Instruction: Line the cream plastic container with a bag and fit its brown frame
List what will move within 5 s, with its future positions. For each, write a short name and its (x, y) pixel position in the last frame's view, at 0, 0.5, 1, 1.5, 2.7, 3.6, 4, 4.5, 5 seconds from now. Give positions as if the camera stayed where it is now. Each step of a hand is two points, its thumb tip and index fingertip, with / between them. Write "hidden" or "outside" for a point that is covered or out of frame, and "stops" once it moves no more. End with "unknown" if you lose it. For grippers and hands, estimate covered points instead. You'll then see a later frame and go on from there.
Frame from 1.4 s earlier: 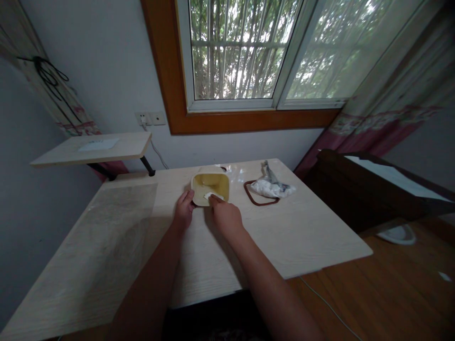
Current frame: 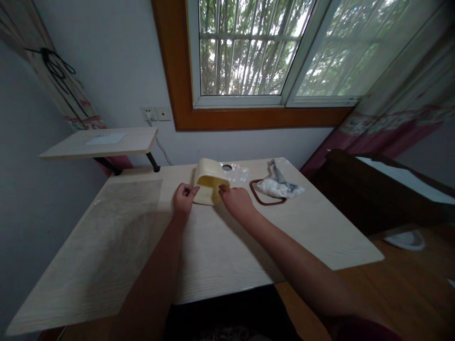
right hand: (225, 196)/(223, 196) (219, 206)/(214, 196) (208, 213)/(204, 196) (207, 213)/(203, 197) (208, 214)/(203, 199) (208, 214)/(201, 198) (209, 214)/(202, 198) (208, 208)/(204, 200) (218, 208)/(211, 202)

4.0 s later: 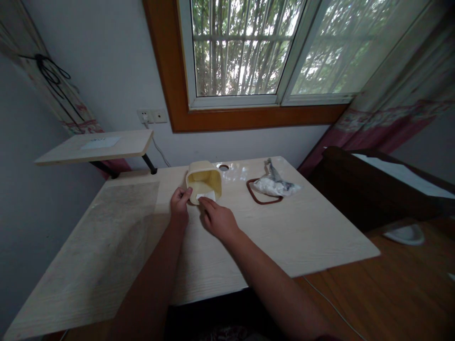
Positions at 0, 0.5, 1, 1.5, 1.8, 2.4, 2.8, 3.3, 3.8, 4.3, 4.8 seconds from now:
cream plastic container: (203, 181) (204, 183) (201, 184) (200, 183) (197, 182) (196, 185) (197, 188) stops
small white wipe: (206, 197) (207, 197) (211, 198) (261, 189) (267, 191) (249, 195) stops
left hand: (191, 188)/(186, 197) (191, 188)/(187, 197) (187, 186)/(184, 195) (185, 185)/(183, 195) (182, 186)/(179, 197) (180, 185)/(178, 195) (181, 182)/(179, 192) (178, 180)/(177, 191) (171, 182)/(173, 191) (167, 185)/(166, 186) (146, 209)/(140, 201)
right hand: (207, 214)/(200, 198) (205, 208)/(201, 201) (215, 209)/(208, 202) (262, 192)/(263, 188) (268, 192)/(268, 189) (251, 202)/(245, 196) (251, 205)/(242, 199) stops

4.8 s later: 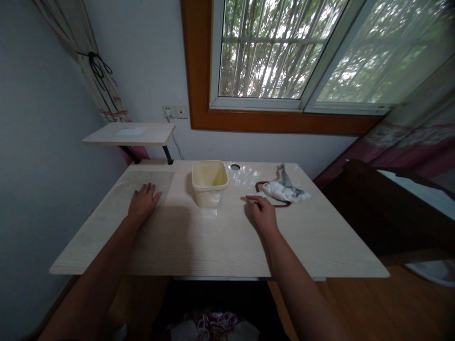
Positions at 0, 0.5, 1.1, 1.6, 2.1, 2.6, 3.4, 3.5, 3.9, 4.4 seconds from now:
clear plastic bag: (132, 210) (131, 210) (132, 210) (130, 210) (129, 209) (128, 206) (168, 174) (182, 178) (203, 176) (192, 170)
left hand: (160, 194)/(156, 186) (163, 200)/(161, 190) (165, 192)/(161, 183) (167, 190)/(162, 182) (161, 190)/(162, 190) (158, 186)/(161, 185) (170, 187)/(169, 186) (179, 195)/(179, 194) (191, 200)/(196, 201) (180, 171)/(185, 160)
right hand: (255, 204)/(247, 198) (254, 204)/(246, 198) (253, 205)/(246, 200) (254, 205)/(245, 201) (253, 205)/(245, 201) (253, 205)/(245, 202) (254, 190)/(251, 180) (247, 183)/(247, 168) (226, 171)/(222, 159) (224, 180)/(220, 179)

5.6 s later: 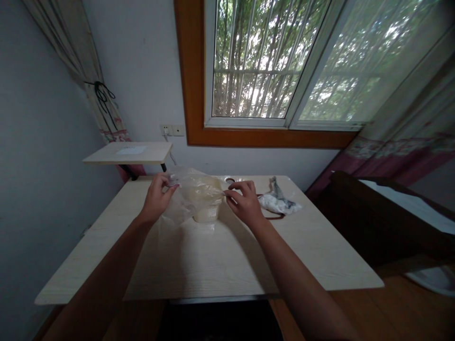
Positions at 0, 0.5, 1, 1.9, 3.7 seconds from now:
clear plastic bag: (189, 197) (195, 194) (202, 179) (211, 176) (202, 182)
left hand: (176, 185)/(168, 186) (179, 186)/(182, 189) (179, 171)/(187, 164) unknown
right hand: (227, 196)/(223, 193) (223, 194)/(214, 185) (226, 186)/(232, 167) (220, 183)/(222, 169) unknown

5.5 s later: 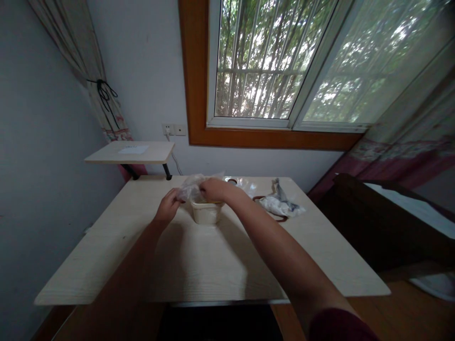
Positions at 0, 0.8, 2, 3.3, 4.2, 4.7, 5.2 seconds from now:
clear plastic bag: (196, 189) (203, 182) (203, 185) (207, 186) (208, 189) (205, 189) (207, 192)
left hand: (181, 199)/(186, 195) (176, 194)/(179, 195) (178, 195)/(179, 195) (184, 206)/(184, 193) (183, 205)/(182, 206) (175, 187)/(180, 187) (200, 176)/(202, 179)

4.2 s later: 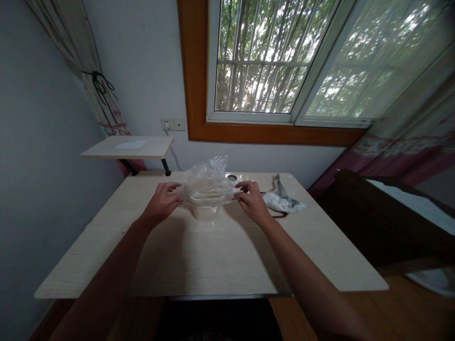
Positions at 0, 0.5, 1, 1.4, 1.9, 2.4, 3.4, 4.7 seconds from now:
left hand: (181, 201)/(181, 202) (173, 183)/(178, 183) (199, 172)/(201, 175) (203, 176)/(203, 183) (191, 170)/(196, 177) (195, 193)/(195, 181) (194, 179)/(190, 181) (188, 196)/(189, 197)
right hand: (240, 197)/(233, 201) (238, 197)/(232, 198) (244, 181)/(238, 188) (219, 172)/(213, 174) (205, 181)/(211, 185) (220, 182)/(218, 175) (225, 177)/(226, 181) (227, 199)/(222, 197)

